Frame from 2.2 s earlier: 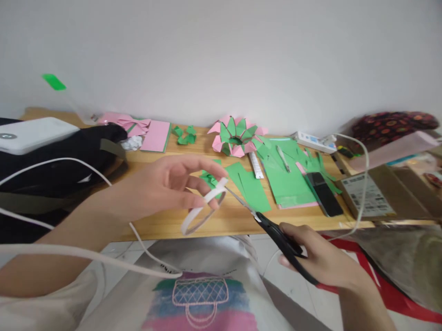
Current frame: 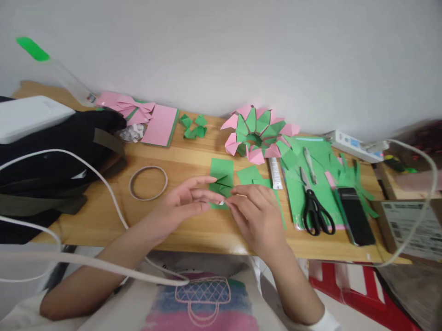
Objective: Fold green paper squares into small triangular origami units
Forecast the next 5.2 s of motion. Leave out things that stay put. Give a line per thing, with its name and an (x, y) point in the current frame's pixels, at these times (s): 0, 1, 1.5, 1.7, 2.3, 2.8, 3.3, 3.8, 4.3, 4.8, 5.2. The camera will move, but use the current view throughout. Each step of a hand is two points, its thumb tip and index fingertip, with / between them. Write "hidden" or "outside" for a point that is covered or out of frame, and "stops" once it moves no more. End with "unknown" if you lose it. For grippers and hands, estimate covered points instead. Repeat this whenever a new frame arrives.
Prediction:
small strip of white tape: (223, 201) hidden hidden hidden hidden hidden hidden hidden hidden hidden (229, 188)
left hand: (216, 201)/(217, 182) (215, 209)/(223, 199) (215, 209)/(220, 195) (215, 205)/(219, 196) (215, 206)/(222, 196) (217, 204)/(223, 190) stops
right hand: (230, 201)/(225, 204) (236, 192)/(235, 170) (236, 192)/(231, 171) (236, 192)/(231, 171) (237, 192)/(232, 172) (238, 196)/(238, 175) (234, 200)/(241, 172) (234, 198)/(240, 173) (234, 197)/(240, 172) (234, 198)/(240, 175) (234, 196)/(232, 186)

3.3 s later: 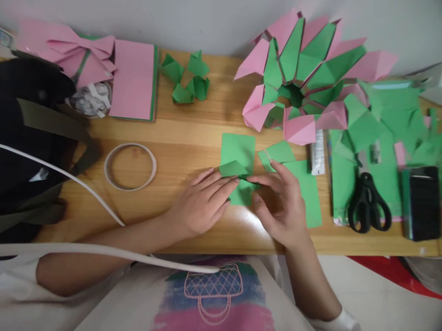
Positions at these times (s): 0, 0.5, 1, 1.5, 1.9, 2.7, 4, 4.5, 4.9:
right hand: (256, 197)/(270, 161) (255, 192)/(268, 161) (255, 190)/(267, 159) (255, 192)/(268, 164) (255, 192)/(253, 180) (250, 191)/(246, 180) (246, 195)/(244, 180) stops

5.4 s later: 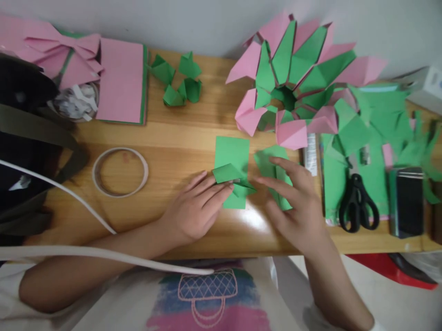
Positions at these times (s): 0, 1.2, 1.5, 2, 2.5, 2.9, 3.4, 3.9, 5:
folded green paper unit: (232, 179) (230, 184) (228, 183) (215, 275) hidden hidden hidden hidden hidden
small strip of white tape: hidden hidden (228, 184) (222, 280) hidden hidden hidden hidden hidden
left hand: (219, 202)/(233, 188) (210, 201)/(225, 193) (211, 200)/(225, 191) (229, 316)/(229, 283) unknown
right hand: (267, 191)/(254, 180) (254, 187)/(239, 183) (241, 197)/(236, 192) (257, 301)/(245, 322) unknown

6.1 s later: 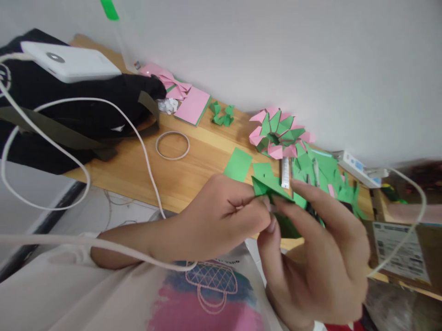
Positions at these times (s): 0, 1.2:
folded green paper unit: (274, 197) (294, 89)
left hand: (261, 206)/(252, 236) (283, 94)/(279, 120)

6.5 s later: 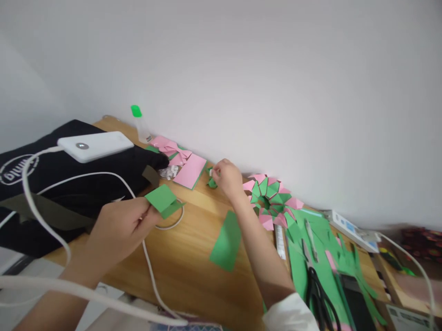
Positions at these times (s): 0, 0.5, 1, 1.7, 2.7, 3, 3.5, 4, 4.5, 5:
folded green paper unit: (164, 201) (139, 210) (148, 209) (287, 200) (281, 196) (278, 194) (274, 190) (275, 191) (277, 193) (279, 194)
left hand: (155, 207)/(139, 229) (124, 215)/(110, 238) (134, 209)/(140, 232) (288, 196)/(286, 230) (283, 204)/(296, 212) (283, 203)/(290, 208) (276, 196)/(277, 202) (281, 202)/(281, 205) (281, 202)/(283, 210) (281, 205)/(283, 211)
right hand: (211, 169)/(213, 168) (167, 168)/(171, 160) (163, 165)/(167, 159) (283, 219)/(303, 197) (279, 205)/(289, 191) (285, 201)/(289, 194) (287, 197)/(283, 207) (299, 212)/(297, 209) (302, 212)/(297, 218) (298, 214)/(297, 207)

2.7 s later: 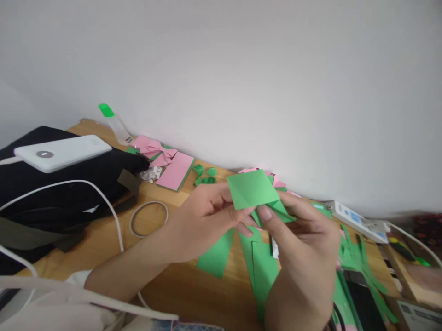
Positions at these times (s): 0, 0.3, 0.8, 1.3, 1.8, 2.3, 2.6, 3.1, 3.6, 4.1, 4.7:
folded green paper unit: (257, 196) (255, 194) (252, 188) (251, 190) (253, 192) (255, 194) (249, 196) (247, 197) (246, 195) (244, 214) (244, 213)
left hand: (259, 207)/(273, 217) (260, 205)/(267, 211) (254, 196)/(256, 203) (259, 204)/(257, 207) (258, 204)/(257, 216) (258, 207)/(258, 216) (260, 210)/(252, 221) (262, 208)/(251, 223) (257, 203)/(251, 214) (259, 227)/(260, 212) (262, 223)/(266, 202)
right hand: (257, 207)/(266, 189) (265, 201)/(268, 192) (268, 195)/(264, 208) (282, 214)/(274, 214) (284, 215)/(275, 225) (280, 217)/(275, 210) (273, 214)/(268, 211) (270, 210)/(271, 208) (257, 206)/(257, 202) (262, 201)/(263, 208) (260, 213)/(262, 218)

